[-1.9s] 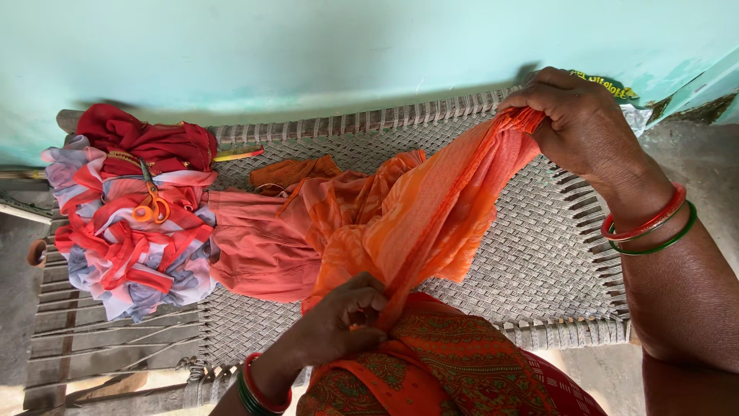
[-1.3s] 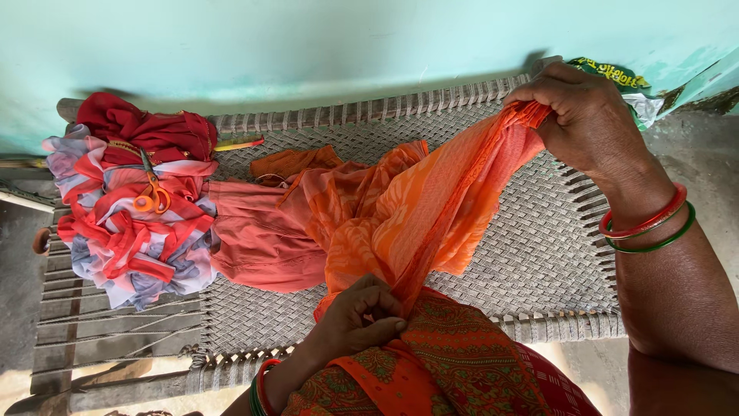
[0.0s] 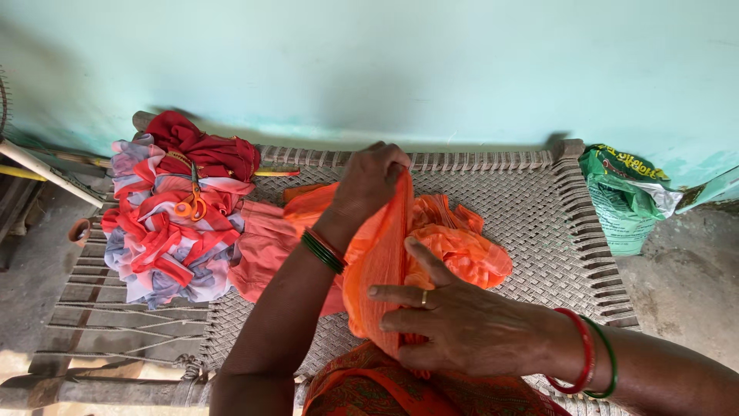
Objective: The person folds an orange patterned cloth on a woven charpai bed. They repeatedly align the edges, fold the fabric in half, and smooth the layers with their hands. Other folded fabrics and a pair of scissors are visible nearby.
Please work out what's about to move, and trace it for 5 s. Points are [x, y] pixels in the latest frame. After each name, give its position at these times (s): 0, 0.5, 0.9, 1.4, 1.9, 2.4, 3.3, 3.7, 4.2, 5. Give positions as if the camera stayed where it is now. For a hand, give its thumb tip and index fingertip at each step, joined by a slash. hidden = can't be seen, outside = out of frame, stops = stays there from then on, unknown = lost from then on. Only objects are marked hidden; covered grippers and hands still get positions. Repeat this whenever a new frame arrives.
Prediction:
orange patterned cloth: [398, 245] [418, 260] [403, 268] [405, 256] [414, 256] [435, 258] [418, 263] [416, 256] [405, 262] [422, 245]
left hand: [392, 162]/[396, 158] [374, 217]/[375, 213] [401, 220]/[405, 218] [322, 224]/[325, 221] [280, 229]/[281, 225] [324, 309]/[337, 293] [374, 268]/[386, 264] [383, 254]/[390, 248] [392, 249]/[395, 244] [372, 227]/[370, 220]
right hand: [429, 348]/[426, 350] [491, 216]/[471, 204] [444, 302]/[441, 309] [504, 257]/[490, 247] [550, 253]/[522, 226] [543, 239]/[531, 226] [481, 233]/[467, 230] [428, 358]/[425, 348] [432, 270]/[418, 271] [481, 183]/[461, 163]

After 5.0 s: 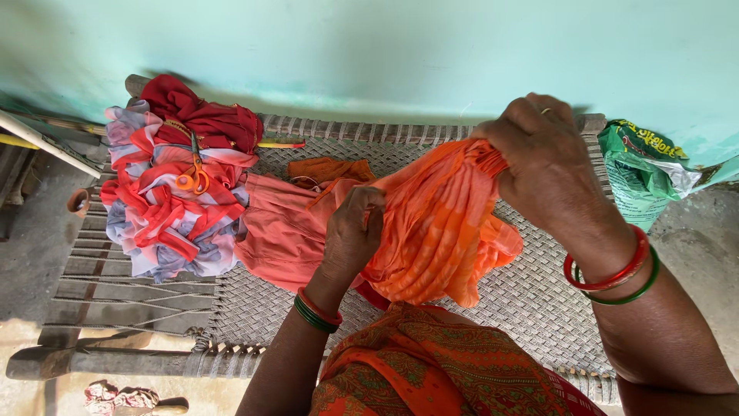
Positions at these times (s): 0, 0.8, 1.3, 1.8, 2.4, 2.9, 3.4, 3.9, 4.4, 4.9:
orange patterned cloth: [433, 225] [454, 211] [455, 218] [470, 223] [479, 215] [492, 215] [488, 220] stops
left hand: [380, 205]/[378, 198] [382, 235]/[381, 212] [392, 234]/[392, 232] [352, 239]/[344, 237] [429, 220]/[420, 207] [472, 208]/[461, 189] [440, 193]/[448, 189] [442, 202]/[443, 199] [431, 201]/[438, 202] [444, 200]/[440, 189]
right hand: [499, 160]/[480, 137] [573, 137]/[559, 116] [574, 156]/[562, 127] [620, 141]/[613, 124] [584, 137]/[587, 114] [578, 140]/[579, 111] [572, 142]/[571, 115] [584, 143]/[580, 115] [572, 142]/[571, 118] [572, 147]/[578, 120]

